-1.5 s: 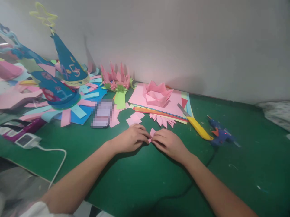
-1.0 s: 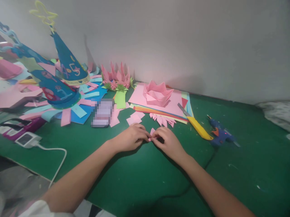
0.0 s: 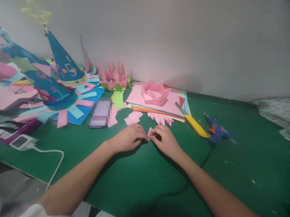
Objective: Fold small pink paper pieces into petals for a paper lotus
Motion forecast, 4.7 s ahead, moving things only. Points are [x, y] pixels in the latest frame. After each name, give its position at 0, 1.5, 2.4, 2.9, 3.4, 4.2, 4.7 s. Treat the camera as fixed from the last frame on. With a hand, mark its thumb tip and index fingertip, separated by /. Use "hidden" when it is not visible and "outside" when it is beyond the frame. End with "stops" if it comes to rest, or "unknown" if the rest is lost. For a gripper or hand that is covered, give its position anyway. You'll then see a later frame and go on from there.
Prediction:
left hand: [142, 137]/[149, 143] [146, 138]/[152, 144] [148, 147]/[157, 142] [145, 144]/[155, 141] stops
right hand: [150, 136]/[151, 138] [154, 134]/[149, 135] [157, 132]/[156, 131] [156, 131]/[155, 132] [155, 132]/[152, 135] [156, 132]/[153, 134] [157, 131]/[156, 134]

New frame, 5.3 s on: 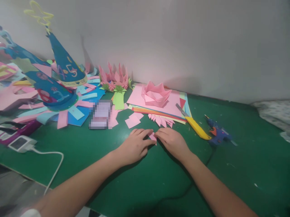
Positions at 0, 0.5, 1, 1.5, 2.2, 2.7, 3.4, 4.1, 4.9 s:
left hand: [148, 145]/[156, 144] [149, 145]/[157, 143] [147, 145]/[156, 144] [147, 146]/[157, 144] [147, 145]/[157, 144] [148, 146]/[156, 144] [147, 134]/[141, 133] [148, 134]/[146, 137] [150, 136]/[149, 138]
right hand: [158, 136]/[155, 137] [159, 136]/[154, 137] [159, 138]/[153, 137] [158, 137]/[152, 137] [163, 135]/[155, 134] [160, 134]/[152, 133] [153, 141]/[149, 136] [150, 142]/[148, 137] [149, 142]/[148, 137]

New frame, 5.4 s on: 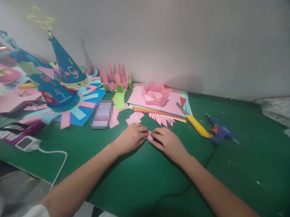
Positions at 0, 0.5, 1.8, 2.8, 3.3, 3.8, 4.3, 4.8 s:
left hand: [148, 138]/[150, 137] [142, 132]/[148, 136] [145, 139]/[153, 141] [146, 139]/[154, 140] [144, 139]/[153, 140] [144, 138]/[153, 140] [144, 138]/[154, 139] [147, 138]/[154, 139]
right hand: [150, 141]/[149, 136] [150, 141]/[149, 136] [156, 133]/[154, 133] [155, 134]/[152, 136] [155, 133]/[154, 135] [156, 134]/[154, 137] stops

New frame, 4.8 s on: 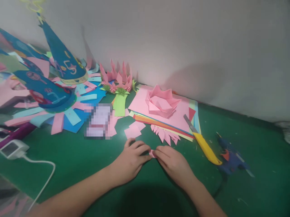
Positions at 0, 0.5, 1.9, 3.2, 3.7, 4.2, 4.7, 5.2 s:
left hand: [146, 158]/[153, 158] [145, 157]/[152, 159] [144, 152]/[151, 156] [150, 151]/[151, 150] [149, 151]/[151, 151] [151, 154]/[154, 154] [148, 158]/[153, 155] [147, 161]/[154, 152]
right hand: [156, 155]/[153, 155] [158, 153]/[155, 155] [155, 155]/[154, 158] [156, 153]/[155, 153] [158, 152]/[154, 153] [157, 153]/[151, 148] [157, 152]/[155, 153] [158, 151]/[156, 153]

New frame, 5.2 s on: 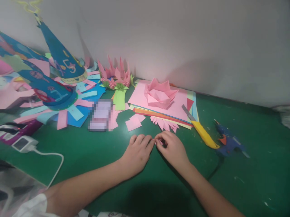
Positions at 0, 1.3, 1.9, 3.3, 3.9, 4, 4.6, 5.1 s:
left hand: [149, 149]/[155, 141] [149, 146]/[153, 142] [149, 145]/[153, 141] [152, 139]/[152, 141] [153, 139]/[154, 139] [154, 138]/[154, 139] [158, 136]/[153, 138] [157, 137]/[153, 140]

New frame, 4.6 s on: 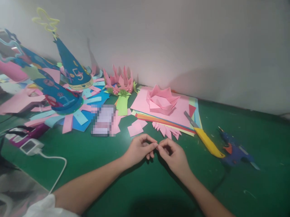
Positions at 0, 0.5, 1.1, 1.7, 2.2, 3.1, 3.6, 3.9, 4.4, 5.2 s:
left hand: [160, 143]/[155, 144] [159, 143]/[155, 146] [156, 136]/[152, 140] [157, 141]/[153, 138] [160, 145]/[155, 142] [161, 147]/[154, 144] [160, 150]/[156, 147] [160, 149]/[154, 148] [161, 148]/[153, 145] [159, 147]/[157, 145]
right hand: [159, 146]/[161, 152] [158, 147]/[162, 154] [159, 144]/[158, 147] [159, 149]/[160, 144] [160, 150]/[157, 150] [161, 148]/[160, 150] [161, 148]/[162, 151] [161, 149]/[164, 151] [160, 147]/[168, 146] [161, 145]/[167, 141]

